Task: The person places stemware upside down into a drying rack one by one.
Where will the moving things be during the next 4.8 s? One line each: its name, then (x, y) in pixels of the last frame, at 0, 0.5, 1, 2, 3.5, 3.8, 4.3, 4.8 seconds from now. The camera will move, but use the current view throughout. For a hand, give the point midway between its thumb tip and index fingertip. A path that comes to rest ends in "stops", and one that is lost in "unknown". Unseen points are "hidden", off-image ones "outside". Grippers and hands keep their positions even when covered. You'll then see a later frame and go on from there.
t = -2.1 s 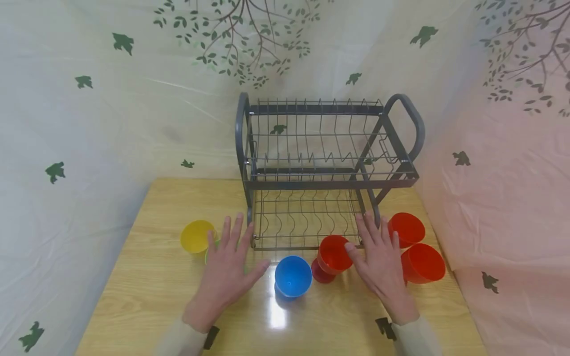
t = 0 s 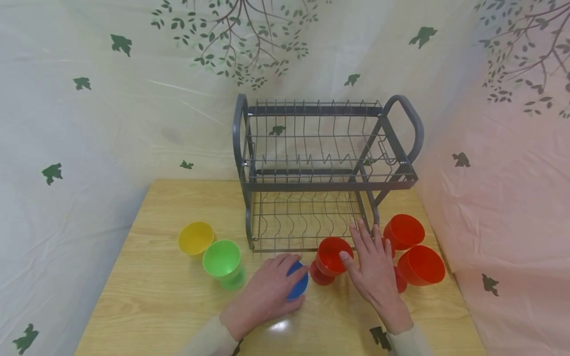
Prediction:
blue plastic wine glass: (297, 282) (284, 278) (267, 266) (268, 246) (295, 237) (298, 237) (302, 235) (303, 235)
left hand: (309, 282) (296, 275) (275, 261) (249, 239) (258, 229) (262, 228) (265, 226) (268, 226)

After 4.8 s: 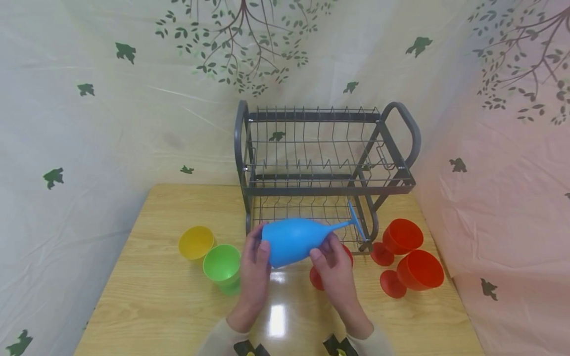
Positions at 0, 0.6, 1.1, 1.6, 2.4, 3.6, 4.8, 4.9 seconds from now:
blue plastic wine glass: (304, 238) (314, 236) (345, 230) (364, 222) (407, 187) (429, 121) (384, 127) (382, 127)
left hand: (268, 230) (272, 231) (267, 228) (255, 209) unknown
right hand: (316, 236) (326, 235) (356, 230) (376, 221) (417, 186) (434, 116) (391, 120) (389, 119)

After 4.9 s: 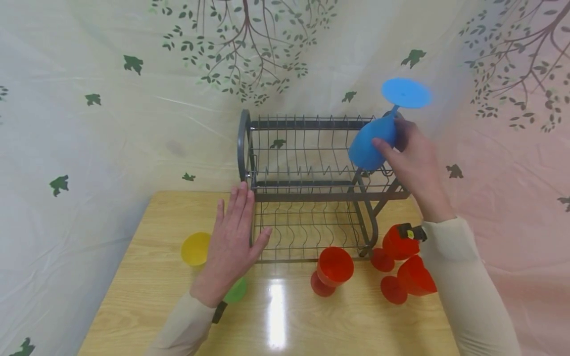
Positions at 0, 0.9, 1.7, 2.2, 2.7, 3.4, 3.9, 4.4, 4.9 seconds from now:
left hand: (260, 209) (261, 209) (261, 210) (260, 215) (260, 233) (271, 255) (275, 257) stops
right hand: (386, 127) (379, 131) (395, 144) (399, 173) (392, 205) (365, 241) (357, 252) (348, 262) (342, 268)

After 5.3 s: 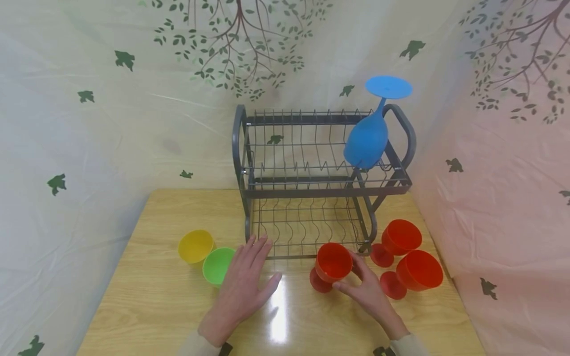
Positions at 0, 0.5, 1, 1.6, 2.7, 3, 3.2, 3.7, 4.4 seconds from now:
red plastic wine glass: (331, 266) (331, 267) (329, 266) (321, 264) (308, 262) (308, 263) (307, 264) (305, 266) (304, 259)
left hand: (276, 257) (277, 258) (276, 257) (276, 257) (288, 253) (290, 254) (291, 255) (293, 259) (285, 257)
right hand: (339, 266) (338, 266) (335, 264) (325, 263) (307, 265) (302, 267) (299, 269) (295, 269) (311, 258)

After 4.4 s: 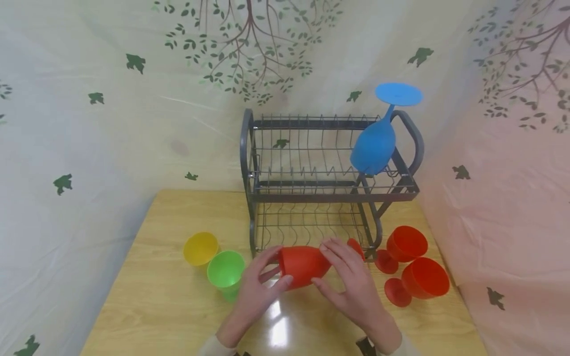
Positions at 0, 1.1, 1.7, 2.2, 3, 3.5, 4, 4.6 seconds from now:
red plastic wine glass: (311, 264) (305, 250) (308, 248) (311, 247) (327, 242) (341, 235) (352, 225) (368, 202)
left hand: (290, 261) (275, 252) (277, 248) (281, 248) (274, 243) (263, 227) (264, 214) (264, 212)
right hand: (317, 263) (363, 239) (332, 246) (324, 245) (339, 241) (354, 234) (365, 225) (382, 201)

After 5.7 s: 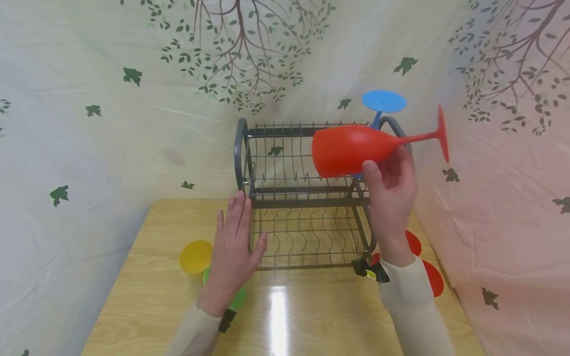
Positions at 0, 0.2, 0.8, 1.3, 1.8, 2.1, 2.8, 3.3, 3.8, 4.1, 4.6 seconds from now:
red plastic wine glass: (363, 148) (360, 143) (352, 133) (339, 134) (331, 138) (328, 137) (325, 143) stops
right hand: (375, 149) (371, 144) (358, 133) (343, 132) (335, 133) (331, 134) (329, 139) (327, 142) (338, 140) (348, 143) (359, 163)

